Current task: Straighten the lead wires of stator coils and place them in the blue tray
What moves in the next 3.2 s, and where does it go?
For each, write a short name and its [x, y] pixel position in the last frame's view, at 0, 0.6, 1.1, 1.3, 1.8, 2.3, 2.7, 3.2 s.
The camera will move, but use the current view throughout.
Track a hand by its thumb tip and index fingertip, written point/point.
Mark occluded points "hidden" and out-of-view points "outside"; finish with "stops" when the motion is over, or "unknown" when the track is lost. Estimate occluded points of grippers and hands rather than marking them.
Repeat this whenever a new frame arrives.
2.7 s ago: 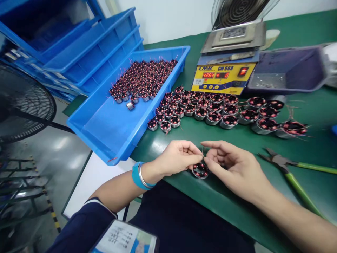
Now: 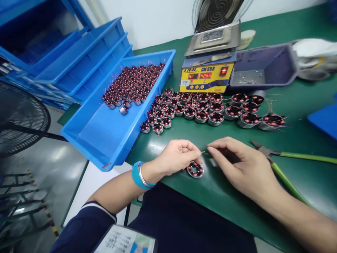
copper-wound stator coil: [195, 169] [196, 170] [193, 172] [194, 175] [193, 176] stops
left hand: [202, 154]/[200, 156] [201, 154]/[199, 156] [201, 158]/[199, 159] [204, 164]/[202, 163] [203, 167]/[202, 165] stops
right hand: [209, 147]/[207, 153] [209, 154]/[200, 158] [211, 158]/[201, 158] [210, 160]/[206, 166] [215, 166]/[204, 165] [218, 168]/[204, 167] [213, 169]/[206, 167] [212, 170]/[203, 167]

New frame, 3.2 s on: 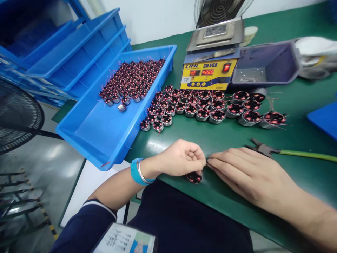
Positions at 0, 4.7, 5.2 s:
left hand: [206, 167]/[203, 165] [173, 164]/[177, 158] [160, 140]/[158, 131]

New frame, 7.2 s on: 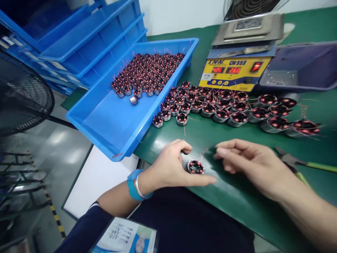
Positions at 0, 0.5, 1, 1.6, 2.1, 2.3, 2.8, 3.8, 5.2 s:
copper-wound stator coil: [195, 168] [197, 168] [198, 165] [198, 165] [198, 166] [199, 169] [202, 171] stops
left hand: [211, 173]/[189, 156] [200, 155]/[198, 153] [205, 154]/[198, 152] [206, 153]/[198, 151] [205, 156]/[200, 152] [205, 159]/[202, 155] [210, 163]/[204, 157] [205, 155]/[208, 153] [212, 155]/[208, 157]
right hand: [215, 148]/[215, 146] [206, 155]/[205, 139] [209, 152]/[203, 145] [205, 154]/[199, 141] [206, 156]/[205, 149] [203, 154]/[200, 151] [206, 149]/[206, 154] [216, 151]/[213, 154] [213, 151]/[210, 159]

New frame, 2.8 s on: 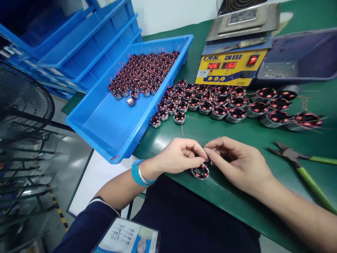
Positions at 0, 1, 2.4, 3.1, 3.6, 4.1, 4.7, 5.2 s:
left hand: [208, 161]/[202, 156] [204, 153]/[206, 152] [211, 153]/[206, 156] [210, 152]/[204, 153] [208, 156]/[205, 155] [212, 160]/[208, 158] [211, 163]/[209, 161] [214, 169]/[209, 163]
right hand: [203, 148]/[204, 152] [213, 150]/[212, 152] [211, 150]/[209, 158] [215, 152]/[205, 154] [217, 156]/[209, 156] [221, 158]/[213, 157] [208, 158]/[216, 172] [212, 156]/[216, 172]

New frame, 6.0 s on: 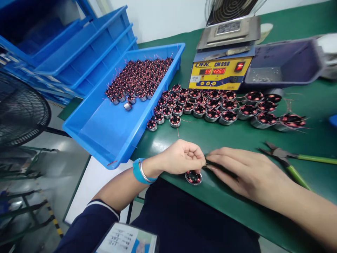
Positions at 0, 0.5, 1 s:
copper-wound stator coil: [193, 177] [194, 179] [201, 166]
left hand: [206, 167]/[203, 164] [209, 172]/[204, 167] [218, 154]/[201, 152]
right hand: [210, 164]/[206, 164] [215, 144]/[224, 161] [202, 168]/[209, 163]

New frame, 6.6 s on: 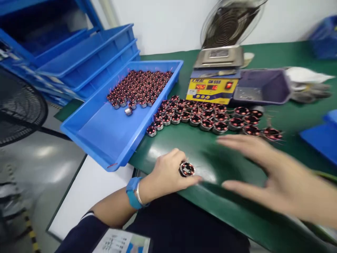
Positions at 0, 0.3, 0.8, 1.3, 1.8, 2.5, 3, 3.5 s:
left hand: [199, 176]/[185, 164] [193, 175]/[183, 165] [192, 157]/[189, 154] [191, 155]/[188, 154] [192, 158]/[189, 156] [197, 167]/[192, 162] [195, 160]/[193, 158] [199, 162]/[197, 162]

